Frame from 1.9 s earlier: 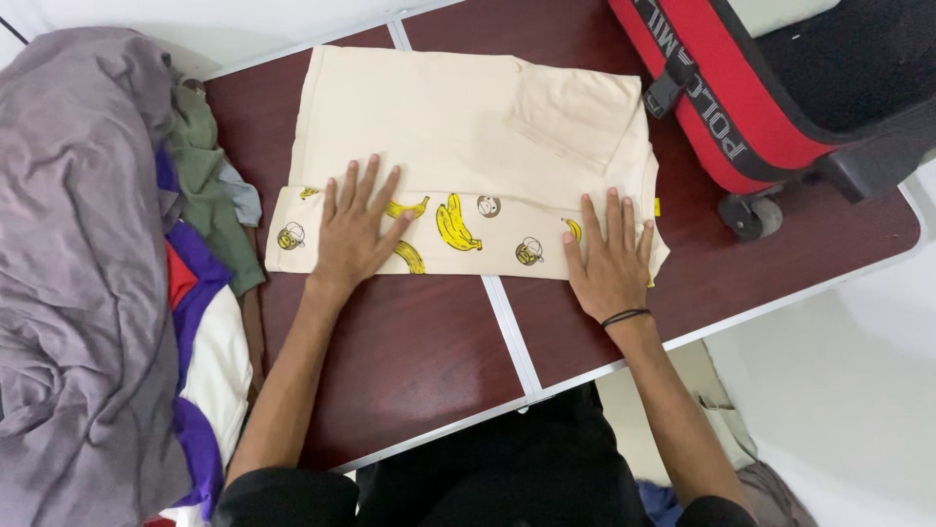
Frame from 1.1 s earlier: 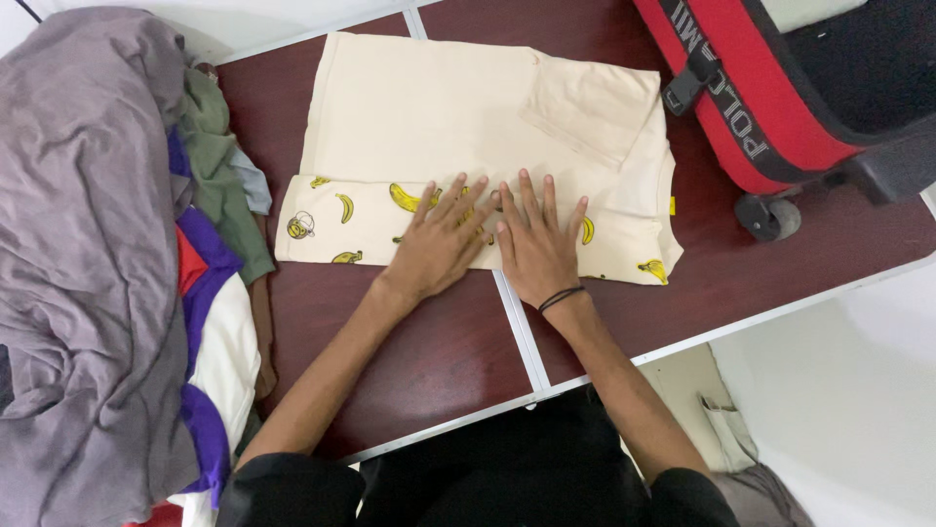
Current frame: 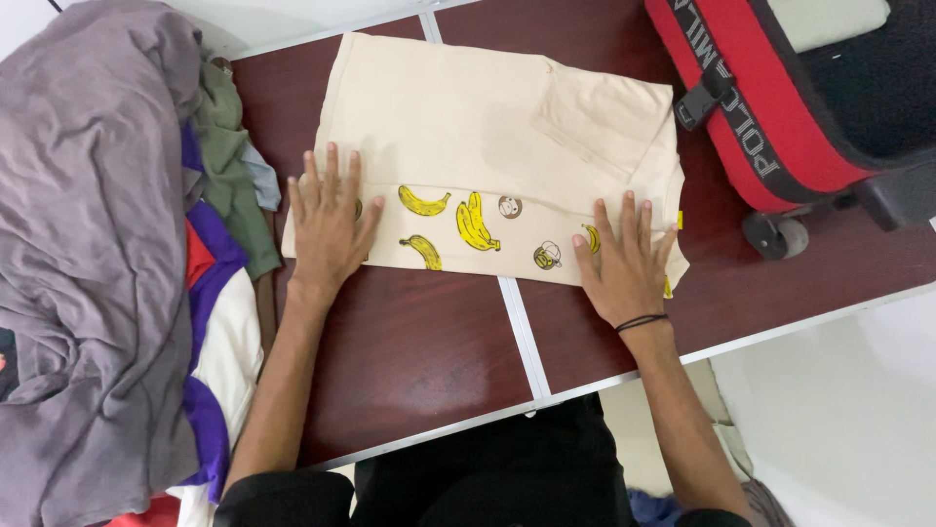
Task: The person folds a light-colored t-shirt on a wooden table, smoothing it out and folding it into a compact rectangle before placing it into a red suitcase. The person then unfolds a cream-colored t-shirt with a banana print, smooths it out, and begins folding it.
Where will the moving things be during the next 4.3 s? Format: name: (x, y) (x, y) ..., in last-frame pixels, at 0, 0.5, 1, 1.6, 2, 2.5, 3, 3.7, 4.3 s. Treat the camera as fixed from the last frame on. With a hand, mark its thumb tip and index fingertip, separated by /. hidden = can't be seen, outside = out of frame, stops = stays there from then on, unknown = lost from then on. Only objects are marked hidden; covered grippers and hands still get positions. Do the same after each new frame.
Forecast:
cream banana-print t-shirt: (490, 161) (491, 163) (491, 173) (485, 171) (488, 171) (487, 173) (489, 184) (486, 191) (488, 195)
left hand: (380, 201)/(356, 153) (386, 212)/(368, 164) (422, 186)/(402, 137) (473, 82)/(466, 40) (409, 46)/(406, 16) (384, 30)/(389, 18) (356, 56)/(365, 47) (340, 144)/(342, 132) (466, 183)/(471, 148)
right hand: (576, 240)/(598, 199) (571, 252)/(595, 208) (587, 233)/(606, 204) (611, 119)/(641, 79) (625, 117)/(642, 82) (650, 124)/(657, 110) (670, 133)/(679, 129) (654, 197)/(661, 183) (571, 201)/(593, 148)

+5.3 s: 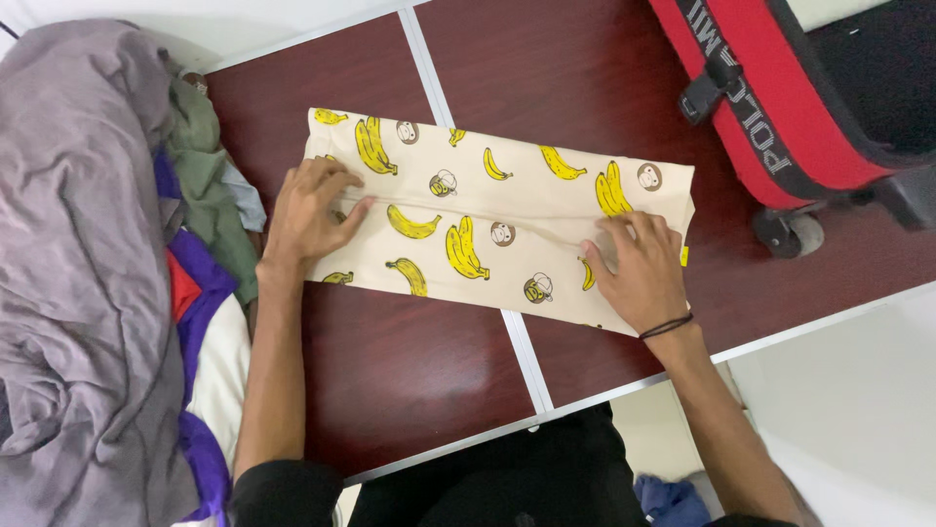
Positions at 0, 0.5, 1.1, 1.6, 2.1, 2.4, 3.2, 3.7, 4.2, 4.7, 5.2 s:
left hand: (367, 203)/(356, 186) (336, 207)/(333, 196) (383, 218)/(392, 171) (369, 197)/(354, 149) (457, 180)/(455, 131) (427, 162)/(415, 113) (407, 145)/(376, 95) (515, 249)/(526, 197) (514, 247)/(527, 198) (517, 232)/(517, 220) (515, 261)/(529, 211)
right hand: (586, 249)/(600, 227) (594, 262)/(608, 258) (534, 277)/(545, 233) (542, 282)/(560, 231) (486, 191)/(499, 145) (484, 185)/(500, 140) (617, 189)/(653, 152) (537, 247)/(555, 196) (619, 244)/(645, 198) (586, 255)/(594, 248) (549, 263)/(568, 213)

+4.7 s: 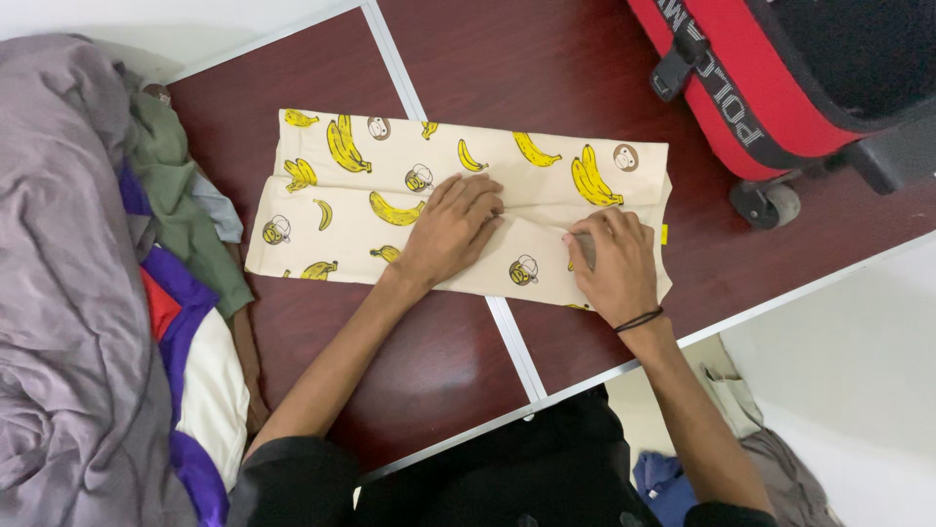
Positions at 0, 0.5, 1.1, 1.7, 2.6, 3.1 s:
left hand: (497, 223)/(496, 211) (497, 252)/(507, 201) (392, 180)/(372, 131) (386, 141)/(362, 91) (389, 163)/(381, 122) (387, 156)/(378, 107)
right hand: (568, 242)/(576, 233) (532, 252)/(548, 200) (555, 215)/(584, 166) (482, 158)/(492, 112) (533, 230)/(553, 176) (535, 218)/(562, 165)

